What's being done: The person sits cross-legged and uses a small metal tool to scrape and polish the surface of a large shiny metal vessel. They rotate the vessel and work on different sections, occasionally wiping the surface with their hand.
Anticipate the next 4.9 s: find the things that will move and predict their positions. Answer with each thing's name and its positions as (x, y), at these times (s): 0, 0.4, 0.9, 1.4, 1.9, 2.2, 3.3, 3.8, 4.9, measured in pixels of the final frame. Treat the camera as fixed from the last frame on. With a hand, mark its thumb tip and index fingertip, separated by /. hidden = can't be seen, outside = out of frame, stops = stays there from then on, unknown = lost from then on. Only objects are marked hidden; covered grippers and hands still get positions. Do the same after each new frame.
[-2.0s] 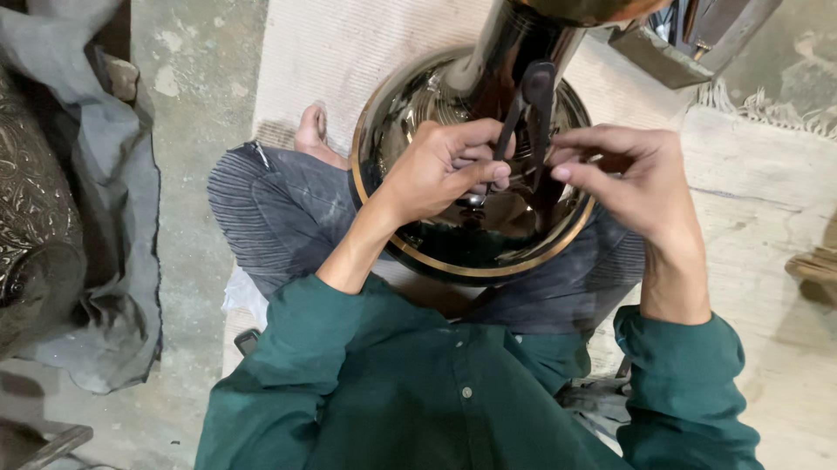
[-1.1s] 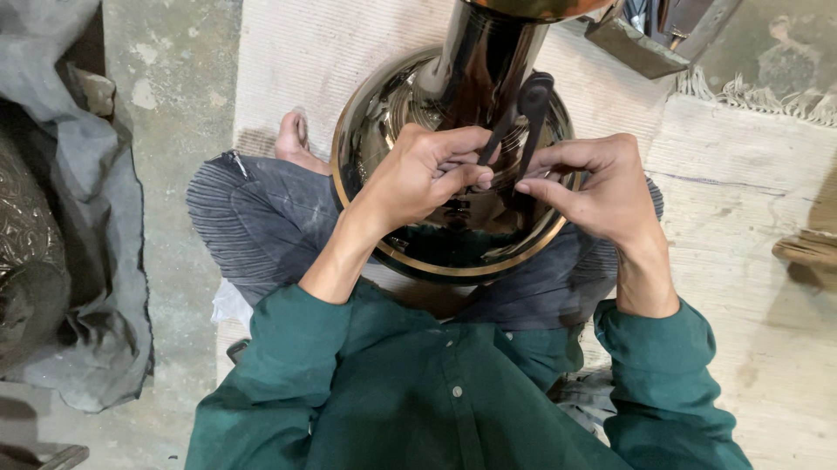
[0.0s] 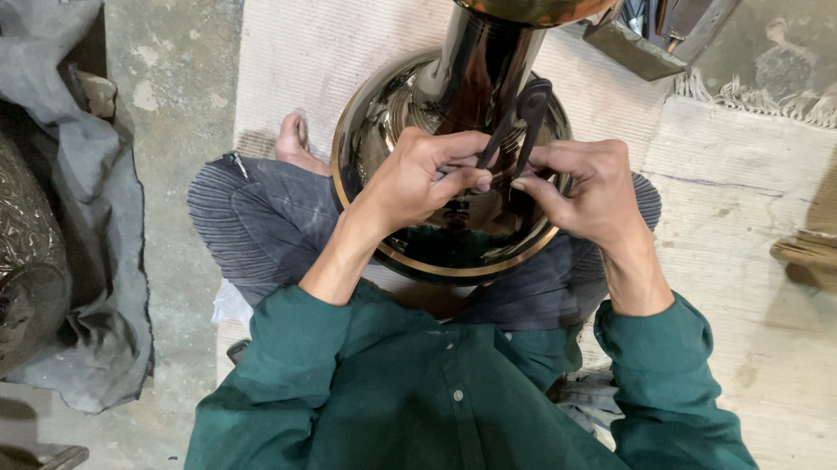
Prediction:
dark metal divider compass: (517, 127) (513, 125) (501, 137) (482, 119) (505, 114) (511, 113) (525, 121) (528, 125) (517, 121)
left hand: (486, 173)/(506, 147) (485, 172)/(499, 149) (484, 174)/(480, 166) (469, 169)/(469, 163) (486, 164)/(487, 155) (490, 162)/(488, 156) (496, 165)/(504, 145) (499, 170)/(511, 148) (489, 165)/(498, 152)
right hand: (519, 181)/(529, 162) (518, 178)/(527, 158) (543, 130)/(556, 109) (450, 67)/(476, 12) (535, 135)/(534, 117) (529, 171)/(528, 146) (526, 182)/(533, 159) (525, 183)/(532, 163) (523, 172)/(528, 144)

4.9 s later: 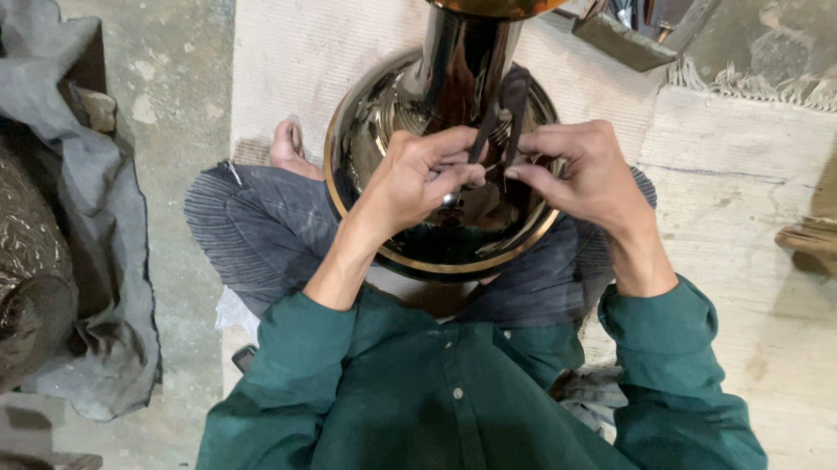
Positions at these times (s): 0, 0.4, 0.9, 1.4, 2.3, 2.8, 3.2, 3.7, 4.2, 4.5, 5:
dark metal divider compass: (502, 121) (445, 117) (440, 118) (459, 114) (459, 112) (479, 119) (492, 124) (490, 125) (484, 123) (482, 122) (561, 256)
left hand: (476, 166)/(484, 153) (444, 167)/(445, 161) (437, 168)/(439, 164) (450, 163)/(451, 153) (447, 164)/(448, 154) (453, 167)/(467, 141) (456, 170)/(470, 142) (456, 170)/(470, 144) (453, 168)/(471, 145) (454, 166)/(469, 143) (520, 282)/(533, 264)
right hand: (510, 172)/(515, 144) (472, 96)/(452, 8) (435, 69)/outside (508, 154)/(505, 117) (489, 160)/(490, 142) (489, 165)/(498, 139) (491, 170)/(496, 146) (488, 173)/(499, 154) (488, 167)/(512, 152) (488, 166)/(508, 144) (563, 286)/(570, 214)

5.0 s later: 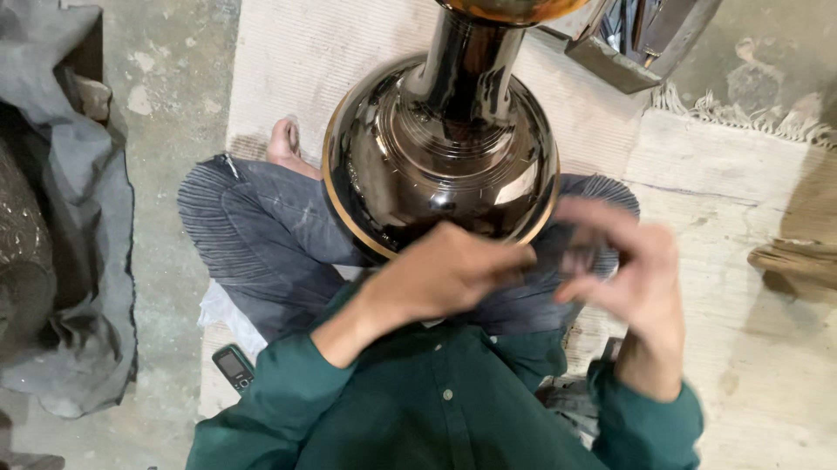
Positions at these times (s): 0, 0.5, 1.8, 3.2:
dark metal divider compass: (556, 261) (599, 309) (549, 318) (598, 351)
left hand: (515, 285)/(528, 267) (511, 96)/(435, 16) (468, 94)/(431, 18) (455, 198)/(389, 133)
right hand: (557, 290)/(565, 221) (622, 297)/(602, 317) (551, 295)/(553, 317) (599, 305)/(596, 317)

